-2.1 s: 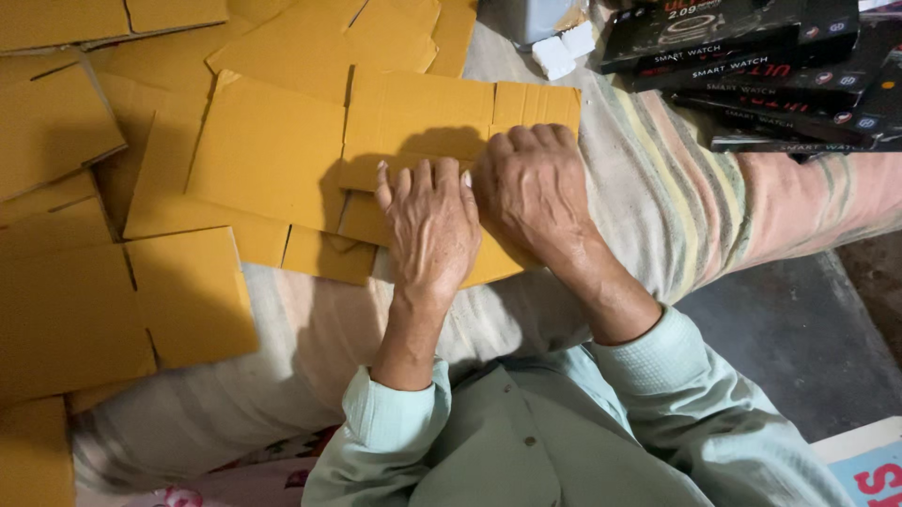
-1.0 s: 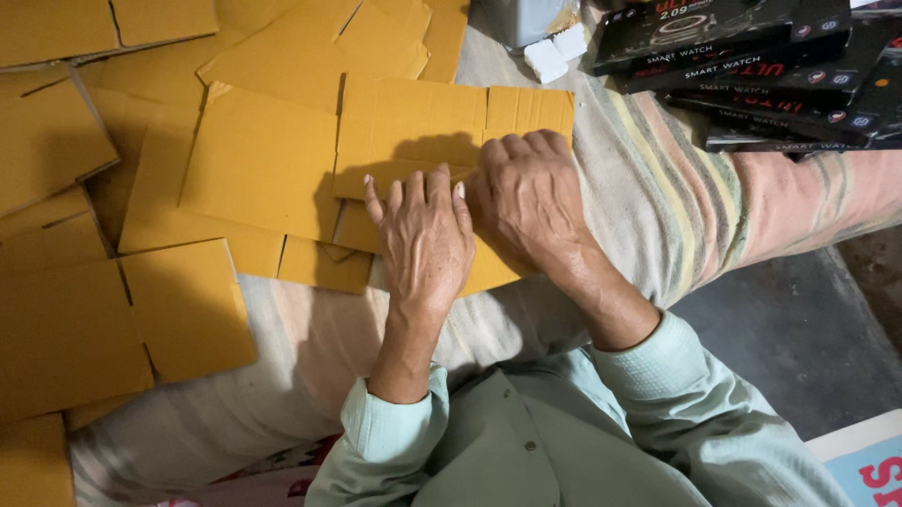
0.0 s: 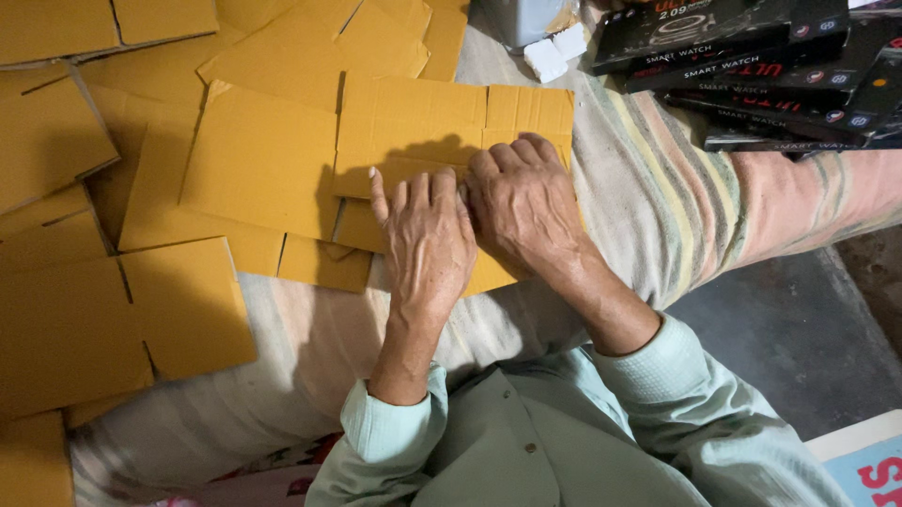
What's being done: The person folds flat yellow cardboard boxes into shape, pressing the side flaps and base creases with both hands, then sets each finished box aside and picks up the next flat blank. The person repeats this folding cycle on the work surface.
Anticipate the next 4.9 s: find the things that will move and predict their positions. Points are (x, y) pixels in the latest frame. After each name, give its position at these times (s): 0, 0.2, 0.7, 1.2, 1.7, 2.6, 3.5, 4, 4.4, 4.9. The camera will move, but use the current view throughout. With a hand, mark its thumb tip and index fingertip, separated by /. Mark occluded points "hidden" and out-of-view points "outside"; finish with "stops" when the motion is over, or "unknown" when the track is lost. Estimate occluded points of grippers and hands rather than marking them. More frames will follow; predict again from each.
left hand: (459, 201)/(448, 177) (458, 200)/(446, 178) (461, 199)/(445, 172) (463, 202)/(447, 170) (456, 197)/(445, 184) (461, 204)/(449, 177) (462, 198)/(448, 181) (468, 195)/(448, 180) (450, 187)/(442, 191) (451, 181)/(434, 205)
right hand: (466, 188)/(483, 174) (468, 188)/(485, 178) (475, 180)/(496, 173) (472, 189)/(488, 176) (489, 163)/(505, 167) (464, 203)/(474, 179) (465, 191)/(481, 179) (474, 183)/(496, 175) (458, 182)/(479, 180) (472, 178)/(504, 180)

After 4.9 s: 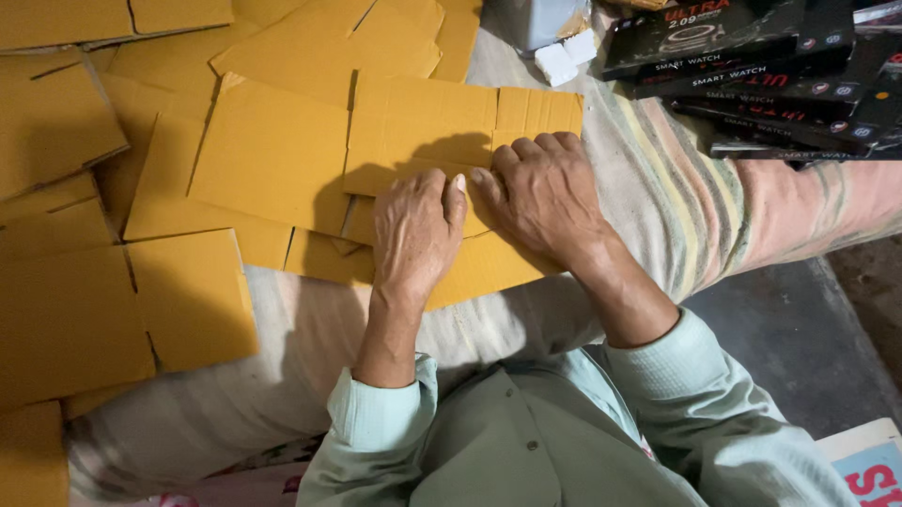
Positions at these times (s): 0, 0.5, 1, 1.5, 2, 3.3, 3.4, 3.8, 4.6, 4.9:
left hand: (459, 180)/(441, 204) (496, 242)/(454, 167) (479, 305)/(426, 213) (490, 305)/(463, 217) (427, 253)/(423, 214) (464, 331)/(367, 261) (454, 323)/(392, 255) (447, 296)/(410, 264) (461, 278)/(430, 234) (460, 255)/(384, 201)
right hand: (480, 178)/(511, 181) (471, 297)/(473, 163) (531, 301)/(525, 159) (516, 256)/(496, 191) (547, 212)/(541, 164) (613, 223)/(597, 196) (606, 226)/(591, 204) (524, 249)/(517, 201) (489, 288)/(476, 207) (490, 236)/(483, 180)

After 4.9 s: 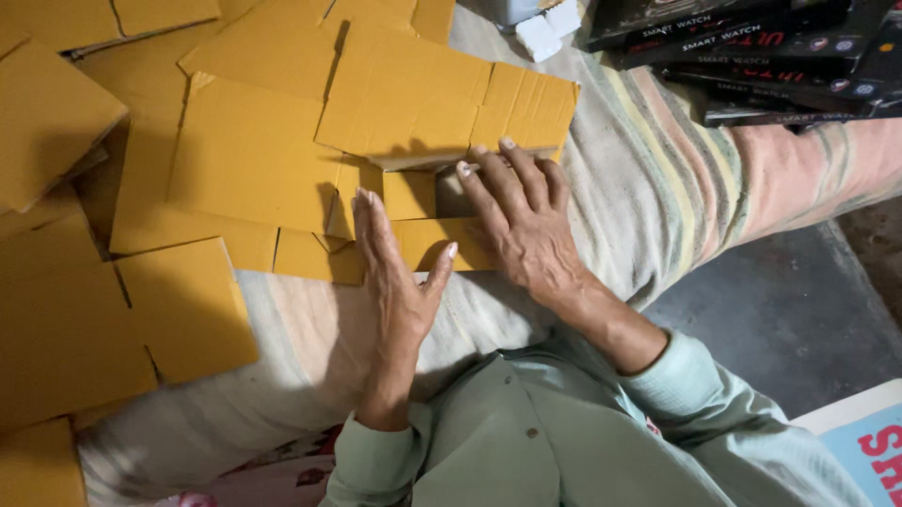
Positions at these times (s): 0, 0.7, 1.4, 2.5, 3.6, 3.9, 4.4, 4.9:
left hand: (452, 244)/(370, 195) (424, 244)/(409, 209) (421, 239)/(393, 196) (433, 196)/(419, 181) (419, 187)/(407, 182) (440, 175)/(421, 180) (459, 183)/(455, 176) (442, 181)/(430, 178)
right hand: (483, 223)/(470, 166) (428, 246)/(425, 176) (491, 207)/(497, 144) (440, 187)/(460, 177) (478, 157)/(498, 146) (440, 178)/(462, 159) (468, 172)/(477, 159) (481, 158)/(496, 145)

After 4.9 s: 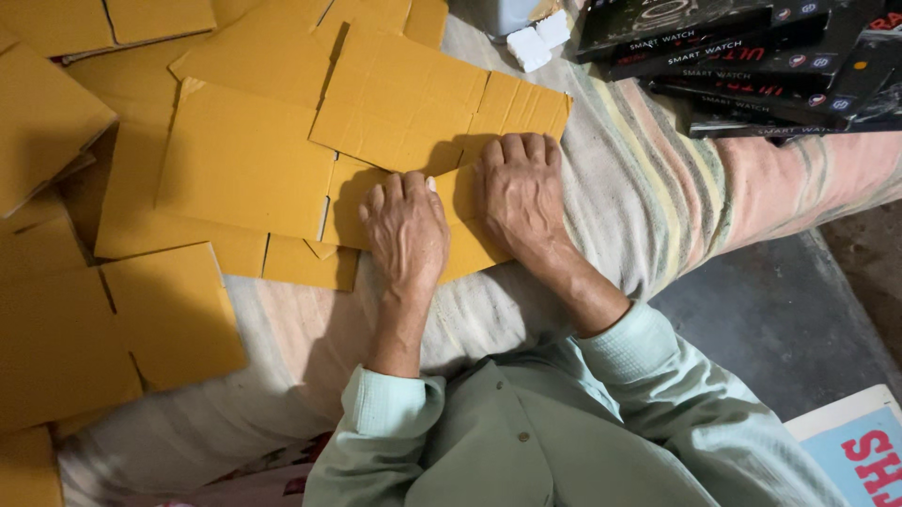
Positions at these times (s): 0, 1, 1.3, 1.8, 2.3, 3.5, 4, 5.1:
left hand: (434, 187)/(421, 184) (439, 187)/(424, 189) (441, 185)/(423, 194) (440, 204)/(418, 164) (455, 247)/(437, 195) (455, 283)/(430, 209) (462, 261)/(423, 203) (448, 224)/(411, 178)
right hand: (472, 166)/(487, 153) (450, 195)/(480, 170) (448, 185)/(464, 164) (458, 185)/(469, 157) (454, 235)/(453, 170) (489, 271)/(483, 188) (465, 240)/(464, 178) (458, 220)/(465, 160)

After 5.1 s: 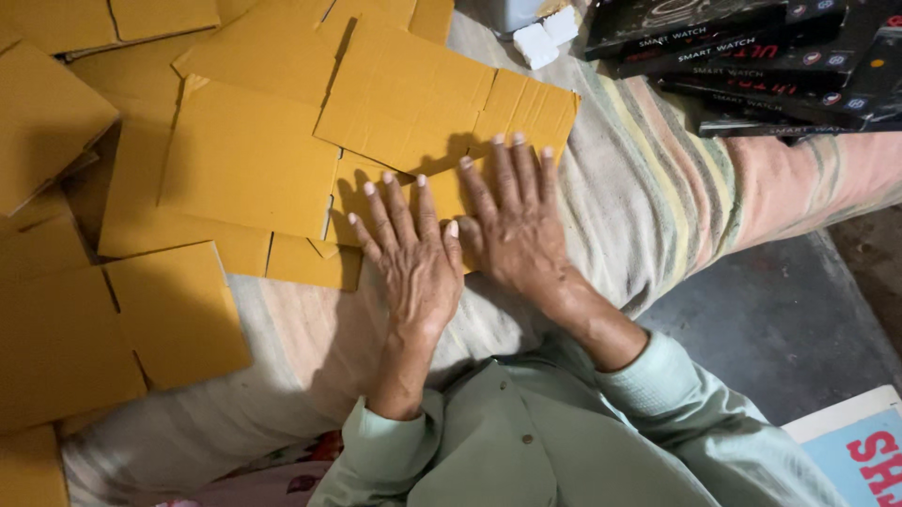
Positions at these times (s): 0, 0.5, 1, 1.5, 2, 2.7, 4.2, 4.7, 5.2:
left hand: (452, 223)/(415, 176) (433, 234)/(400, 187) (438, 226)/(407, 180) (427, 229)/(400, 179) (430, 228)/(402, 181) (477, 187)/(466, 157) (420, 197)/(417, 188) (431, 201)/(423, 191) (435, 182)/(424, 191)
right hand: (463, 219)/(470, 158) (479, 217)/(487, 155) (463, 210)/(461, 155) (419, 217)/(418, 158) (476, 167)/(493, 160) (479, 171)/(492, 160) (433, 203)/(436, 181) (436, 195)/(445, 185) (446, 175)/(465, 171)

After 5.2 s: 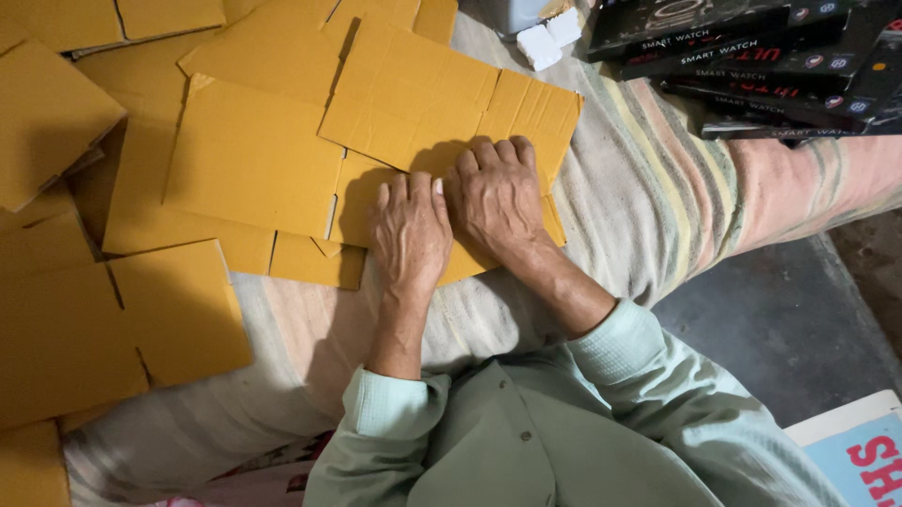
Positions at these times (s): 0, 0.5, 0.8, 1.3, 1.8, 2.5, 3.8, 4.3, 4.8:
left hand: (438, 183)/(426, 192) (443, 200)/(434, 185) (444, 184)/(431, 183) (441, 183)/(431, 179) (437, 207)/(416, 162) (438, 212)/(419, 173) (423, 246)/(399, 203) (454, 254)/(399, 214) (424, 247)/(399, 214)
right hand: (449, 176)/(467, 172) (445, 188)/(453, 178) (451, 179)/(470, 167) (455, 161)/(471, 146) (472, 182)/(485, 135) (488, 190)/(486, 151) (513, 219)/(503, 161) (472, 247)/(510, 174) (486, 236)/(515, 172)

